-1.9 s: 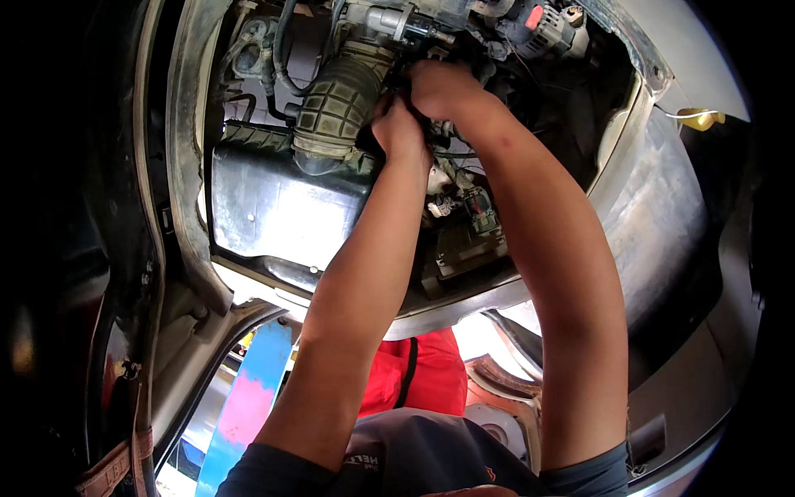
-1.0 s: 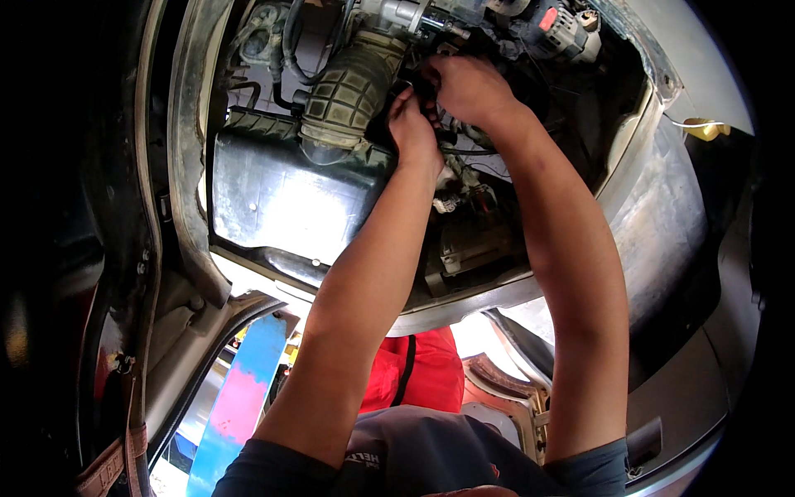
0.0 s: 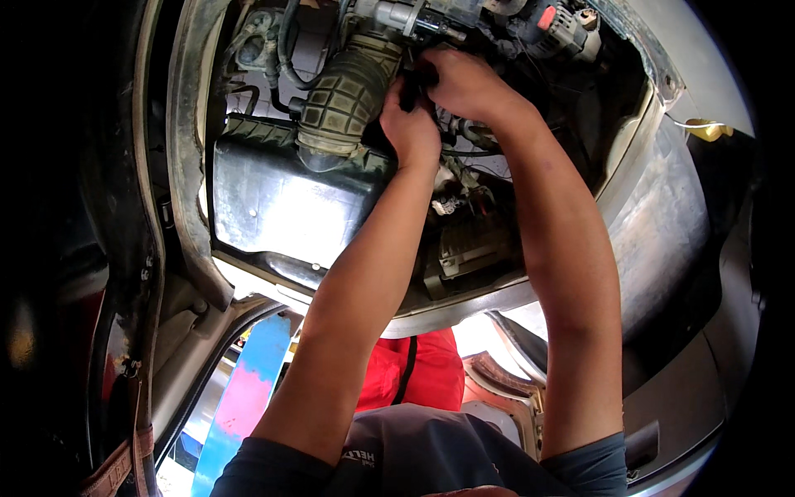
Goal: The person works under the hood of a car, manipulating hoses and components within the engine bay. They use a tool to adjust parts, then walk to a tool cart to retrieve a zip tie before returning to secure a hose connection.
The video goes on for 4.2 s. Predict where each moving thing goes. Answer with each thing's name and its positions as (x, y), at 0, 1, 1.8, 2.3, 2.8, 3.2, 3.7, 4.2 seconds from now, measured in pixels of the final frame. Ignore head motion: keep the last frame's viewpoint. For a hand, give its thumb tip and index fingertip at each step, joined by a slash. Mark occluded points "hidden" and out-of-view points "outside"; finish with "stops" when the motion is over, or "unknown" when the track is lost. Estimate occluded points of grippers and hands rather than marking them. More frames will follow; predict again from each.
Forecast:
roll of black electrical tape: (420, 77) (424, 72) (416, 78) (412, 98) hidden hidden hidden (408, 70)
left hand: (414, 86)/(408, 74) (421, 96)/(419, 93) (431, 95)/(427, 94) (411, 89)/(405, 80) (409, 77)/(414, 73) (412, 78)/(411, 79) (440, 86)/(427, 78) (441, 87)/(418, 86)
right hand: (434, 82)/(425, 67) (423, 88)/(417, 75) (421, 82)/(410, 67) (433, 88)/(423, 79) (426, 83)/(425, 76) (411, 71)/(412, 63) (398, 77)/(413, 66) (414, 83)/(427, 76)

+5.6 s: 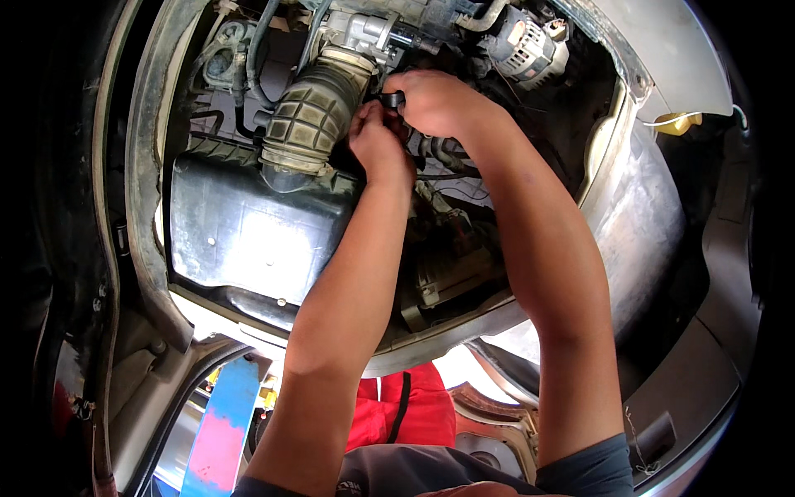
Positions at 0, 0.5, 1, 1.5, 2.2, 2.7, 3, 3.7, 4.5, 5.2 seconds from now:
roll of black electrical tape: (393, 99) (392, 99) (391, 98) (390, 97) (391, 95) (393, 102) (398, 102) (395, 96) (397, 84) (428, 85)
black wiring harness: (379, 96) (386, 93) (388, 98) (380, 102) (379, 101) hidden hidden hidden (384, 100) (397, 100)
left hand: (375, 101)/(378, 100) (384, 97)/(389, 97) (397, 102)/(390, 102) (402, 103)/(392, 103) (400, 95)/(394, 100) (416, 106)/(409, 105) (390, 108)/(380, 103) (375, 99)/(368, 94) (408, 104)/(404, 101) (398, 110)/(400, 99)
right hand: (405, 107)/(393, 92) (396, 94)/(403, 91) (397, 94)/(404, 86) (404, 92)/(393, 87) (399, 94)/(392, 87) (407, 102)/(397, 89) (411, 104)/(401, 91) (406, 100)/(392, 85) (410, 90)/(413, 71) (435, 84)/(432, 66)

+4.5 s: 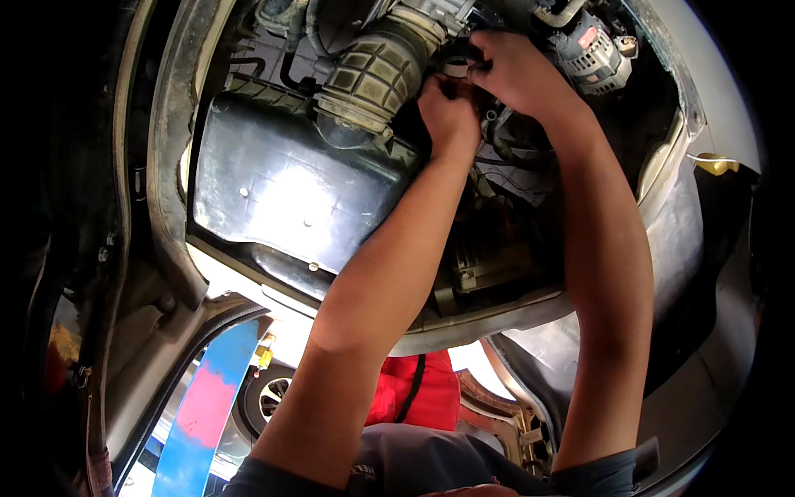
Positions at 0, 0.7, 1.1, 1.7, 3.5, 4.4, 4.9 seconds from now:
roll of black electrical tape: (461, 61) (490, 68) (491, 65) (480, 69) hidden hidden hidden
black wiring harness: (442, 75) (455, 77) (456, 73) (455, 72) (455, 65) (434, 66) (481, 81)
left hand: (467, 83)/(463, 80) (456, 87)/(458, 77) (456, 75)/(466, 78) (446, 73)/(459, 91) (465, 81)/(453, 84) (439, 72)/(438, 85) (476, 62)/(464, 59)
right hand: (473, 70)/(479, 51) (497, 69)/(496, 50) (477, 77)/(501, 76) (470, 81)/(483, 71) (635, 303)/(643, 285) (615, 196)/(633, 183) (470, 151)/(463, 130)

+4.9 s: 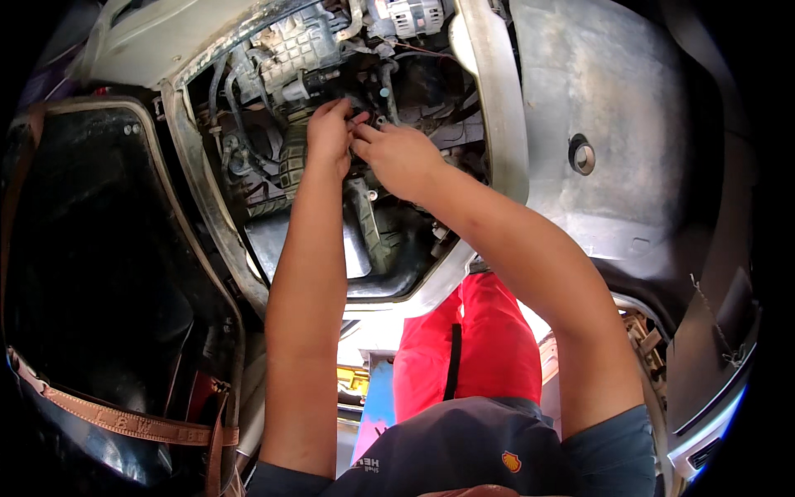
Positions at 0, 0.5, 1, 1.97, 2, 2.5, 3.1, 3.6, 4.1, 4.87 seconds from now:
black wiring harness: (355, 109) (338, 110) (336, 125) (345, 109) (347, 109) (339, 112) (340, 107) (342, 103) (340, 112) (339, 114)
left hand: (345, 100)/(347, 100) (322, 95)/(327, 96) (308, 164)/(285, 155) (314, 162)/(291, 150) stops
right hand: (375, 156)/(365, 148) (363, 133)/(352, 126) (342, 143)/(347, 145) (345, 126)/(351, 123) (343, 126)/(351, 123) (342, 113)/(335, 117) (344, 108)/(337, 116) (339, 104)/(328, 109) (344, 101)/(331, 101) (346, 107)/(341, 103)

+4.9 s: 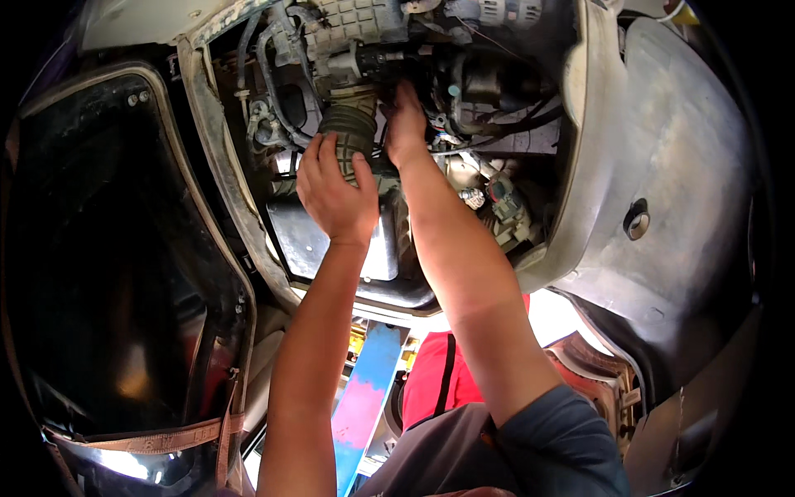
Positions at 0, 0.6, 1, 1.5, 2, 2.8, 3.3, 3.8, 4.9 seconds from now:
black wiring harness: (391, 89) (412, 84) (382, 122) hidden hidden (387, 134) (387, 119) (387, 126) (389, 133)
right hand: (400, 84)/(395, 76) (398, 92)/(395, 83) (375, 137)/(371, 129) (391, 129)/(381, 125) (393, 130)/(382, 130) (385, 140)/(384, 141) (380, 131)/(379, 128) (383, 135)/(387, 140) (398, 138)/(384, 143)

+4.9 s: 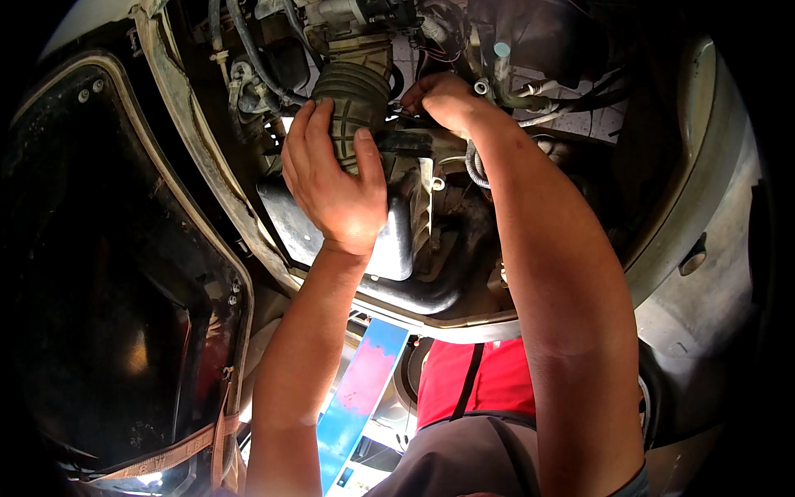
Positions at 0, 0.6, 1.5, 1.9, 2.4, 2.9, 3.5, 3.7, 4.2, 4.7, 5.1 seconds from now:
black wiring harness: (407, 99) (402, 103) (417, 61) stops
right hand: (421, 100)/(404, 105) (423, 101)/(407, 105) (424, 128)/(423, 117) (631, 227)/(621, 199) (675, 332)/(687, 315) unknown

